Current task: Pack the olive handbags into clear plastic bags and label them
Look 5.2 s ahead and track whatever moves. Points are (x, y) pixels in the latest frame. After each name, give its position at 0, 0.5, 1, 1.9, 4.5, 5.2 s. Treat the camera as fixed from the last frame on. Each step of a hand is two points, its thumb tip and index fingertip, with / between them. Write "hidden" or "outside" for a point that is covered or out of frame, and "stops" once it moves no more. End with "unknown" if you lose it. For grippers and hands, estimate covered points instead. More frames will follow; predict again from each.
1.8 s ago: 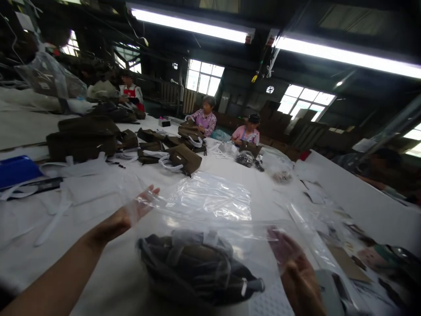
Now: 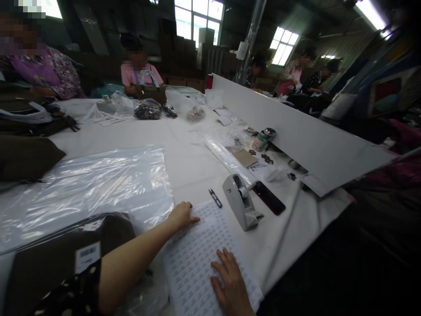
sheet of label stickers: (204, 259) (198, 256) (198, 252) (197, 253) hidden hidden
left hand: (197, 219)/(193, 209) (206, 213)/(203, 212) (205, 217)/(210, 208) (205, 213)/(208, 206) unknown
right hand: (216, 277)/(212, 264) (217, 244)/(212, 240) (208, 219)/(205, 219) (211, 220)/(208, 227) unknown

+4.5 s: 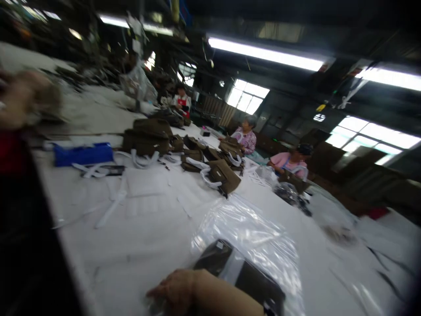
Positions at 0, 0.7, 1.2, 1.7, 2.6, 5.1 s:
olive handbag: hidden (210, 249) outside (259, 304) (241, 292) hidden
clear plastic bag: hidden (213, 236) (285, 310) (266, 278) outside hidden

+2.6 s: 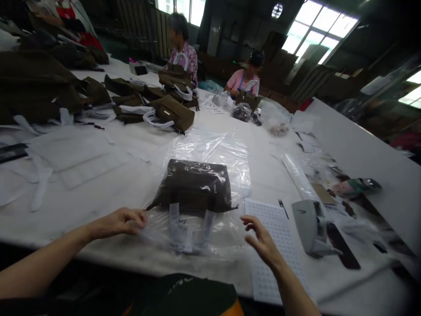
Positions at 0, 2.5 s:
right hand: (239, 238)/(235, 222) (315, 239)/(319, 251)

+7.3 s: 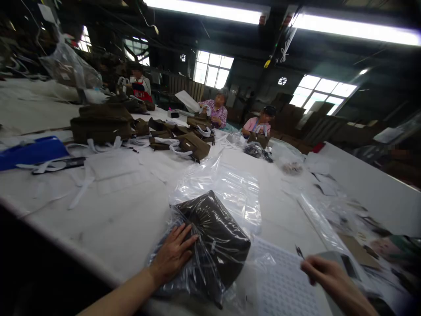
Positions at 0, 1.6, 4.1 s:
olive handbag: (207, 241) (227, 224) hidden
clear plastic bag: (207, 246) (230, 218) hidden
olive handbag: (194, 146) (194, 146) (190, 176)
left hand: (189, 251)/(197, 236) (165, 196)/(173, 200) (201, 131)/(199, 131)
right hand: (271, 253)/(274, 260) (268, 192)/(268, 193) unknown

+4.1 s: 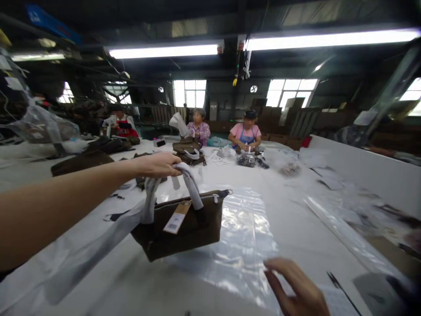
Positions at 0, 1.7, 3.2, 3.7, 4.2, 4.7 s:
olive handbag: (181, 226) outside outside outside (209, 307) (211, 305)
clear plastic bag: (230, 237) (230, 237) (230, 237) (230, 237) (230, 237) (219, 225)
left hand: (181, 174)/(179, 173) outside outside/(188, 310) (210, 308)/(214, 270) (184, 263)/(187, 245) (185, 259)/(187, 242)

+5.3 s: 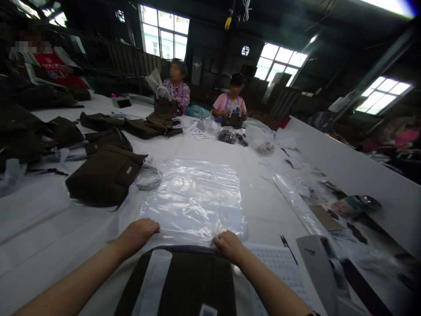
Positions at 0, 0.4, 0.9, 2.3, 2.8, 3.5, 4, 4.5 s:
olive handbag: (181, 285) (181, 285) (181, 285) outside (173, 310) (177, 289) (179, 292) (182, 280)
clear plastic bag: (194, 202) (194, 203) (193, 205) (175, 311) (178, 291) (185, 254) (185, 247) (189, 239)
left hand: (155, 229)/(157, 233) (158, 229)/(156, 230) (162, 221)/(160, 224) unknown
right hand: (218, 241)/(216, 242) (223, 242)/(219, 244) (223, 237)/(228, 238) outside unknown

